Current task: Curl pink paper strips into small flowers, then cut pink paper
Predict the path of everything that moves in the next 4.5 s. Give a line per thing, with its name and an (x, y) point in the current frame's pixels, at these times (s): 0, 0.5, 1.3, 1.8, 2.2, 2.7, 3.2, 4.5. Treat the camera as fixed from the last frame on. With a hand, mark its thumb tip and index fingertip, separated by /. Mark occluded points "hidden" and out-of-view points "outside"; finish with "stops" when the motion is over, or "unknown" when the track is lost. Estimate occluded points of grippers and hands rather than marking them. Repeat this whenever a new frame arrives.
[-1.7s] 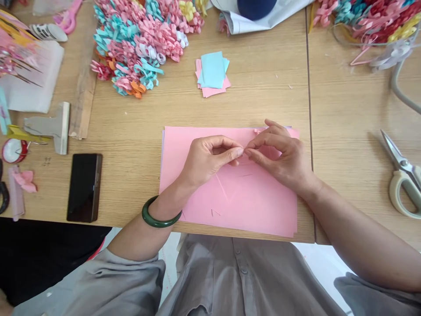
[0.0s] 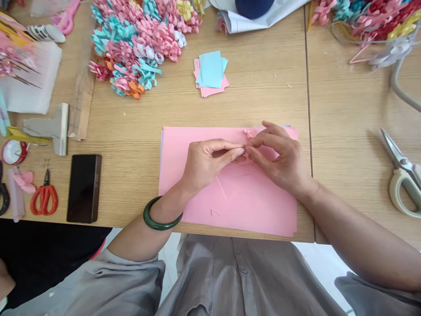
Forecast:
left hand: (245, 151)/(247, 149) (245, 148)/(248, 146) (243, 150)/(241, 152) (242, 150)/(242, 151) (242, 151)/(236, 152) (247, 152)/(230, 153) (242, 147)/(242, 146) (242, 149)/(235, 145)

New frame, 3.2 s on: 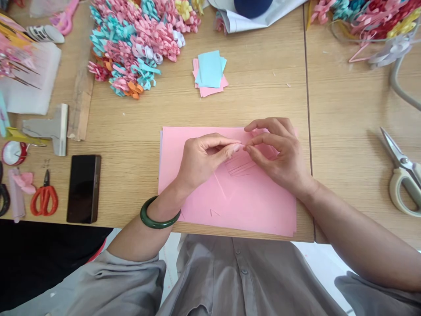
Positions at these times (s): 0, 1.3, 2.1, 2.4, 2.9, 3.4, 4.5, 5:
left hand: (241, 147)/(241, 146) (241, 148)/(234, 144) (235, 148)/(235, 150) (238, 155)/(231, 155) (240, 157)/(231, 158) (241, 150)/(245, 152) (239, 144)/(237, 149) (241, 149)/(238, 149)
right hand: (245, 146)/(248, 151) (246, 149)/(246, 155) (245, 150)/(241, 154) (247, 153)/(236, 155) (235, 159)/(238, 161) (244, 146)/(244, 152) (240, 150)/(240, 153) (241, 151)/(239, 153)

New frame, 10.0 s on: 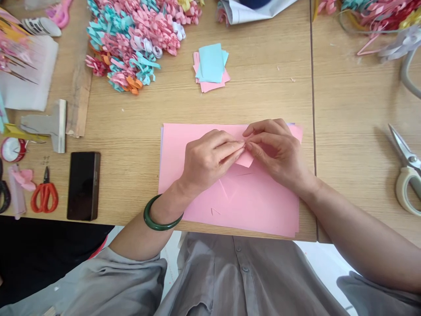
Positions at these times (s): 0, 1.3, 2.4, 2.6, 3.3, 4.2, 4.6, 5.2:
fringed pink paper piece with curled strips: (245, 152) (244, 153) (241, 155) (241, 157) (246, 148) (245, 143) (244, 143) (237, 147)
left hand: (242, 148)/(245, 148) (243, 145)/(245, 145) (240, 147)/(240, 148) (239, 148)/(239, 151) (242, 148)/(237, 151) (242, 142)/(245, 142) (241, 141)/(245, 143) (250, 152)/(235, 151)
right hand: (246, 144)/(243, 150) (244, 145)/(244, 150) (244, 148)/(240, 150) (243, 150)/(241, 153) (259, 129)/(262, 140) (245, 142)/(256, 163) (245, 144)/(255, 163) (246, 152)/(248, 166)

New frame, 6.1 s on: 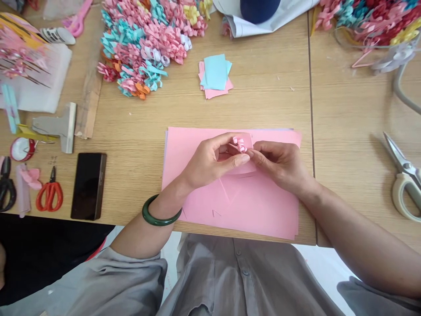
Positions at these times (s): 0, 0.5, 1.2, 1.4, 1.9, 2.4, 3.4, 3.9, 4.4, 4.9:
fringed pink paper piece with curled strips: (241, 151) (243, 153) (251, 145) (246, 145) (248, 153) (251, 152) stops
left hand: (249, 158)/(251, 145) (252, 157)/(254, 136) (237, 147)/(239, 138) (238, 150)/(247, 136) (236, 138)/(238, 139) (240, 148)/(238, 148) (244, 149)/(248, 149) (247, 153)/(246, 151) (246, 147)/(247, 152) (241, 152)/(242, 154)
right hand: (247, 152)/(256, 168) (247, 156)/(253, 169) (270, 132)/(272, 147) (256, 140)/(255, 138) (251, 144)/(254, 149) (249, 148)/(248, 144) (247, 147)/(249, 153) (245, 150)/(251, 156) (248, 148)/(251, 154) (245, 152)/(247, 158)

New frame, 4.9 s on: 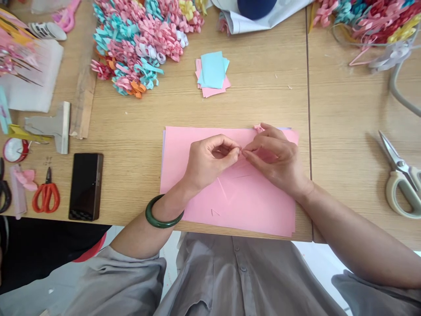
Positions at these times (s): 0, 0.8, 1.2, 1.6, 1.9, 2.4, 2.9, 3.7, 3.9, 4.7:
left hand: (239, 151)/(240, 153) (245, 150)/(246, 148) (244, 149)/(244, 148) (243, 150)/(245, 148) (240, 151)/(243, 150) (239, 144)/(245, 147) (245, 152)/(249, 148) (245, 149)/(248, 147) (243, 149)/(246, 149) (242, 152)/(234, 155)

